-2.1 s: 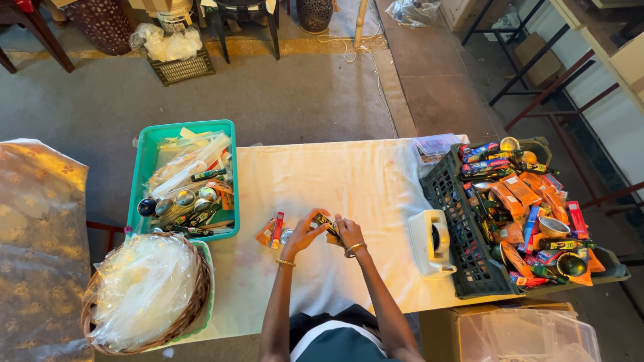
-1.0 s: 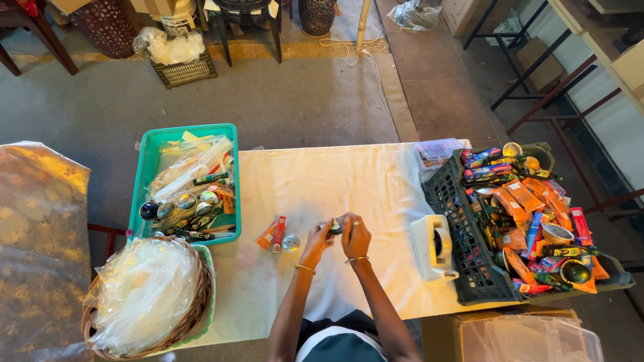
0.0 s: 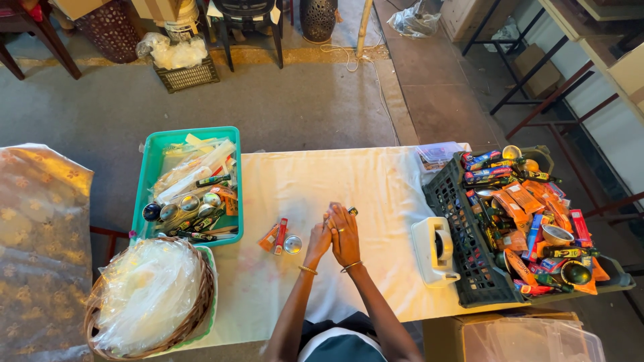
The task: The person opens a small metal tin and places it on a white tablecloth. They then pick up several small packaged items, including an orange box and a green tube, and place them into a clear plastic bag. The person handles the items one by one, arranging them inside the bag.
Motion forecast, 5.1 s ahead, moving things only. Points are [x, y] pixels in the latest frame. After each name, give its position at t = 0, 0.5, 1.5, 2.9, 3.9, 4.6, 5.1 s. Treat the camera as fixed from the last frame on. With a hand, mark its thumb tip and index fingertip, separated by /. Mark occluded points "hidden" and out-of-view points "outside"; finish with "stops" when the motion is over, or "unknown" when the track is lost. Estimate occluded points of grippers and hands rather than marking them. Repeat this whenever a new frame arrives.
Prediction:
dark green tube with yellow lettering: [346, 213] [341, 216] [333, 236] hidden [322, 226] [336, 230] [330, 233]
left hand: [328, 216]/[332, 229] [323, 212]/[331, 233] [334, 238]/[332, 232] [326, 216]/[325, 223] [313, 213]/[309, 216] [336, 225]/[333, 223] [322, 221]/[320, 222]
right hand: [334, 225]/[332, 210] [334, 224]/[329, 214] [344, 221]/[342, 238] [331, 230]/[333, 216] [336, 229]/[337, 220] [340, 225]/[338, 232] [338, 229]/[339, 234]

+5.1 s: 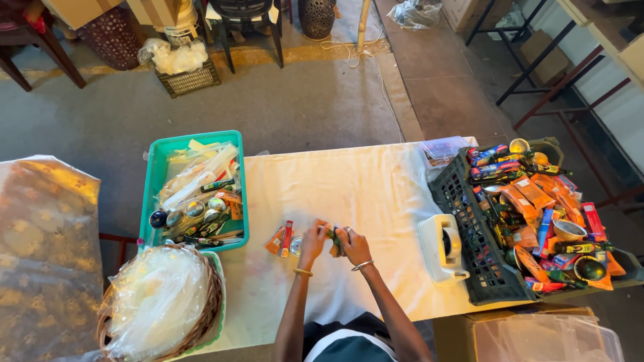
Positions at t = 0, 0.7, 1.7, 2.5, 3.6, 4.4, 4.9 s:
dark green tube with yellow lettering: [331, 234] [326, 211] hidden [335, 239] [352, 246] [358, 245] [369, 228]
folded brown sandpaper: [338, 246] [344, 228] hidden [349, 242] [367, 251] [376, 239] [390, 221]
left hand: [323, 222]/[321, 224] [325, 217]/[325, 213] [338, 233]/[336, 238] [334, 232]/[331, 236] [348, 239]/[347, 241] [344, 243]/[348, 245] [360, 236]/[359, 234]
right hand: [339, 230]/[341, 235] [341, 226]/[344, 219] [343, 233]/[340, 222] [347, 232]/[351, 237] [364, 240]/[365, 242] [383, 223]/[374, 235] [405, 221]/[391, 218]

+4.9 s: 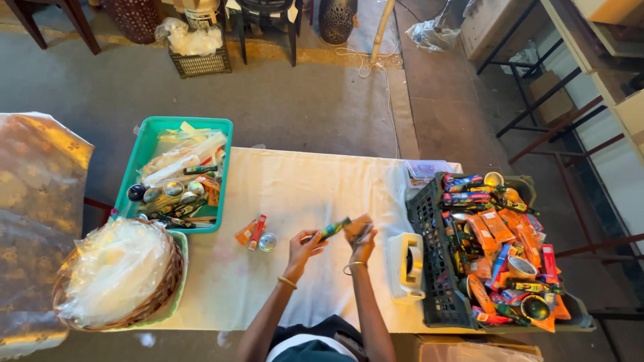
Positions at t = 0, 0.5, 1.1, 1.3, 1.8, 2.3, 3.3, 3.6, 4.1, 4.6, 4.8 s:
dark green tube with yellow lettering: [331, 230] [323, 233] [320, 238] [324, 238] [317, 221] [327, 242] [299, 242] [297, 248] [297, 248] [283, 241] [257, 233]
folded brown sandpaper: [357, 227] [337, 224] [332, 229] [338, 231] [340, 233] [341, 236] [316, 262] [316, 263] [321, 257] [325, 252] [356, 243]
left hand: [321, 236]/[321, 235] [323, 246]/[323, 238] [315, 241]/[321, 252] [320, 246]/[327, 257] [316, 237]/[319, 248] [320, 244]/[326, 259] [296, 236]/[299, 223] [298, 248]/[303, 239] [303, 249]/[299, 251] [272, 236]/[276, 239] [244, 238]/[251, 240]
right hand: [371, 229]/[359, 225] [342, 214]/[337, 214] [350, 218]/[335, 219] [357, 219]/[343, 219] [323, 220]/[317, 226] [359, 222]/[348, 224] [301, 260]/[315, 257] [302, 266]/[310, 263] [294, 257]/[305, 249] [320, 242]/[323, 249] [343, 232]/[353, 238]

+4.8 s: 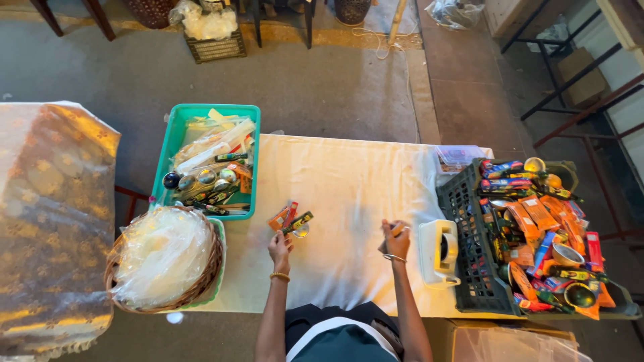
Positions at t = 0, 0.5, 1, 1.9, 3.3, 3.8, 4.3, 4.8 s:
dark green tube with yellow lettering: [298, 222] [272, 218] stops
clear plastic bag: hidden hidden hidden [197, 232] [332, 210] [332, 227] [338, 228] [332, 232]
left hand: [281, 227]/[287, 230] [281, 240]/[279, 237] [214, 237]/[211, 230] [199, 236]/[191, 229] [310, 233]/[316, 233] [316, 246]/[314, 245] [320, 250]/[316, 253] [316, 238]/[317, 234]
right hand: [382, 220]/[391, 226] [364, 244]/[386, 233] [359, 254]/[370, 242] [206, 244]/[200, 241] [357, 224]/[357, 222] [362, 229]/[352, 228] [359, 224]/[358, 220] [350, 227]/[354, 218]

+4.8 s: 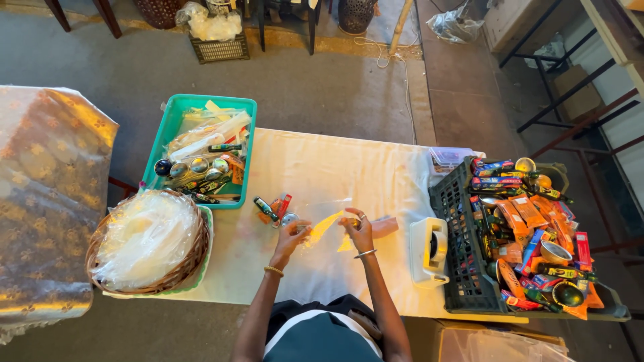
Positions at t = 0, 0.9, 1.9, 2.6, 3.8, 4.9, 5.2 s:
dark green tube with yellow lettering: [266, 209] [266, 209] [268, 200] [334, 213] hidden [319, 224] [319, 224]
slim red and blue box: [282, 209] [282, 209] [289, 203] [344, 221] [345, 216] [343, 225] [361, 218]
small orange packet: [271, 211] [271, 211] [279, 204] hidden hidden [330, 218] [330, 218]
small round metal tin: [290, 220] [290, 220] [290, 220] [347, 242] hidden hidden [359, 243]
clear plastic bag: [325, 221] [319, 220] [332, 231] [356, 226] [320, 213] [298, 220] [293, 221]
left hand: [309, 226]/[310, 224] [295, 223]/[290, 215] [290, 205]/[275, 193] [343, 217]/[334, 207] [312, 212]/[320, 202] [288, 213]/[285, 211] [282, 213]/[289, 210]
right hand: [344, 218]/[348, 209] [341, 227]/[348, 224] [335, 236]/[322, 224] [357, 217]/[359, 204] [324, 233]/[323, 222] [335, 246]/[344, 237] [360, 219]/[371, 215]

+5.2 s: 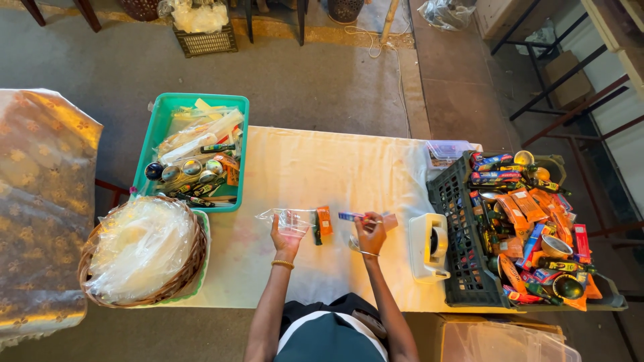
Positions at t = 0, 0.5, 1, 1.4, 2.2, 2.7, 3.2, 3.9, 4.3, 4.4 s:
slim red and blue box: [355, 217] [333, 219] [329, 224] [330, 219] [336, 210] [328, 220] [322, 223] [326, 222] [297, 209] [280, 206]
clear plastic bag: [287, 221] [292, 219] [296, 212] [303, 208] [319, 218] [321, 224] [319, 234] [319, 235] [298, 218] [284, 215]
left hand: [275, 214]/[282, 211] [278, 213]/[286, 210] [285, 212]/[296, 202] [294, 212]/[302, 203] [328, 233]/[330, 216] [277, 212]/[286, 210] [307, 223]/[307, 219] [317, 229]/[316, 223] [288, 214]/[288, 212] [273, 211]/[273, 210]
right hand: [355, 218]/[365, 213] [346, 221]/[354, 214] [336, 227]/[344, 220] [338, 225]/[345, 218] [344, 220]/[357, 209] [338, 230]/[344, 218] [333, 231]/[346, 220] [333, 229]/[347, 222] [330, 229]/[342, 216] [323, 236]/[329, 224]

